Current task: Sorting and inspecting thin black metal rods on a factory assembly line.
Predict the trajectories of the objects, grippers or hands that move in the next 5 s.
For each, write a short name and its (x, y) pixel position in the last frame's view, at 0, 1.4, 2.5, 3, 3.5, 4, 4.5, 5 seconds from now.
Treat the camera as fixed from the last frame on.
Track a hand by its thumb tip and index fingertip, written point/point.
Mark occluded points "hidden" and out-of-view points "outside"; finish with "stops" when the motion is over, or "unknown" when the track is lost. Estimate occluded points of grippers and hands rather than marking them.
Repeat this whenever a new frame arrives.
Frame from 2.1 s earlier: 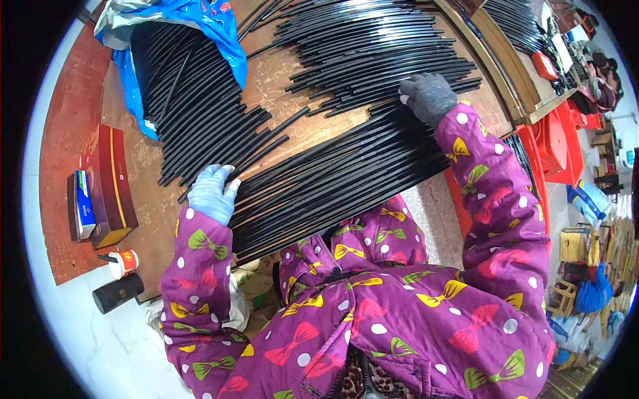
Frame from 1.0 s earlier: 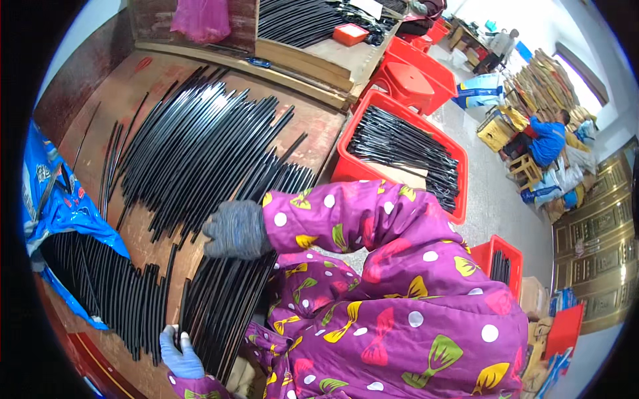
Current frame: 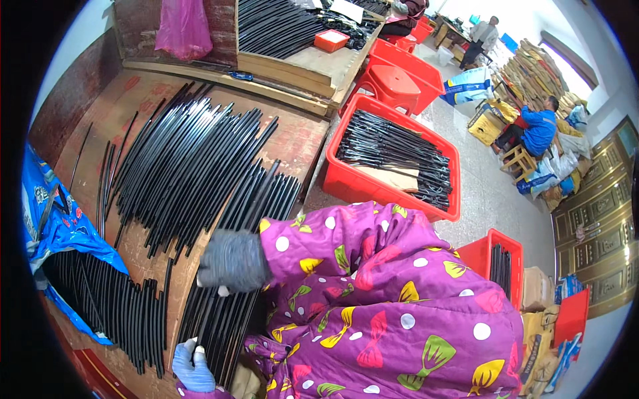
matte black tube: (202, 319) (205, 322) (215, 323) (214, 315) (216, 319) (214, 321) (223, 324) (222, 325)
thin glossy black rod: (240, 229) (246, 221) (248, 238) (250, 233) (252, 234) (250, 234) (256, 237) (258, 237)
left hand: (198, 351)/(195, 341) (198, 363)/(195, 354) (212, 355)/(208, 344) (202, 364)/(198, 357) (204, 365)/(203, 359) (203, 369)/(200, 362) (210, 371)/(207, 364) (209, 372)/(207, 366)
right hand: (227, 291)/(214, 280) (256, 177)/(256, 179) (223, 309)/(226, 313) (240, 246)/(238, 249) (246, 241)/(244, 246) (249, 241)/(248, 244) (249, 265)/(248, 264) (262, 223)/(260, 225)

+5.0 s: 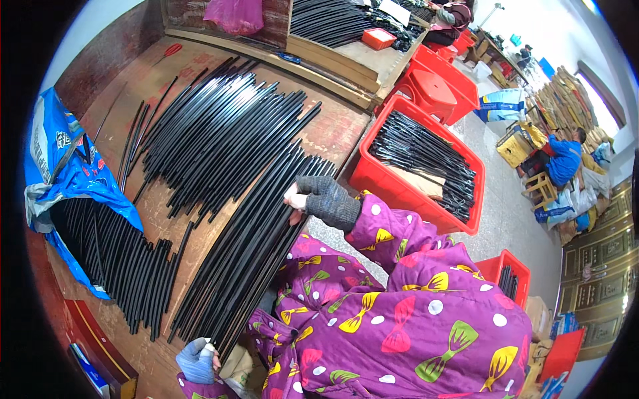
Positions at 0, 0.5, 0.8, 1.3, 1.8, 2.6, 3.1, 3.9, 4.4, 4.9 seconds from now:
matte black tube: (232, 299) (232, 300) (231, 304) (234, 306) (223, 317) (202, 278) hidden hidden hidden hidden
thin glossy black rod: (284, 215) (286, 215) (282, 221) (280, 221) (284, 213) (244, 203) hidden hidden hidden hidden
matte black tube: (174, 271) (174, 271) (174, 271) (174, 271) (174, 271) (174, 271) (182, 275) (198, 281) (208, 280) (213, 280)
thin glossy black rod: hidden hidden hidden hidden hidden (270, 158) (275, 154) (260, 187) (268, 194) (271, 197)
left hand: (206, 347)/(205, 340) (207, 347)/(209, 342) (210, 347)/(210, 342) (215, 345)/(217, 339) (201, 357)/(203, 353) (189, 316)/(186, 312) (184, 286)/(172, 277) (189, 311)/(185, 302) (204, 312)/(195, 303) (203, 315)/(196, 307)
right hand: (292, 200)/(289, 203) (310, 182)/(304, 179) (309, 179)/(299, 179) (307, 172)/(305, 172) (341, 129)/(337, 128) (265, 161)/(267, 157) (270, 164)/(263, 156) (256, 201)/(242, 196) (264, 206)/(249, 202) (269, 206)/(252, 205)

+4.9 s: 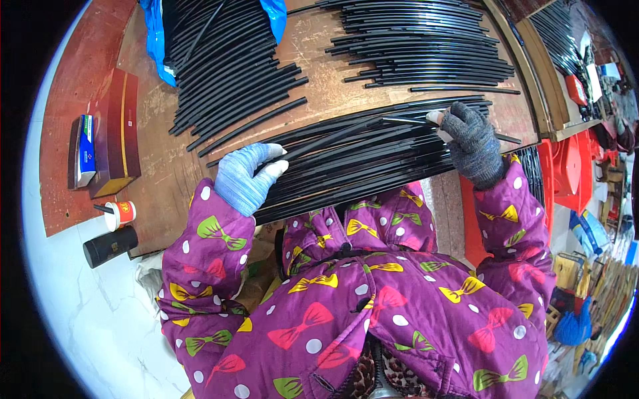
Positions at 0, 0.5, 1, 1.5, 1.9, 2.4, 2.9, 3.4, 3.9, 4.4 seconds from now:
matte black tube: (324, 142) (333, 150) (320, 163) (328, 165) (348, 178) (326, 173) (318, 172) (327, 181) (315, 181) (301, 177)
thin glossy black rod: (456, 126) (450, 129) (439, 130) (431, 145) (430, 163) (422, 157) (411, 158) (426, 159) (432, 154) (451, 144)
left hand: (281, 167)/(279, 153) (289, 171)/(285, 158) (277, 180)/(274, 169) (274, 189)/(272, 176) (295, 191)/(298, 178) (269, 187)/(271, 178) (272, 190)/(272, 175) (268, 193)/(268, 187) (256, 194)/(255, 188) (227, 194)/(228, 191)
right hand: (444, 130)/(434, 115) (439, 137)/(429, 124) (513, 115)/(511, 97) (492, 126)/(480, 118) (405, 168)/(393, 160) (463, 143)/(451, 143) (460, 144)/(449, 144) (459, 147)/(448, 145) (462, 142)/(457, 141) (514, 121)/(508, 123)

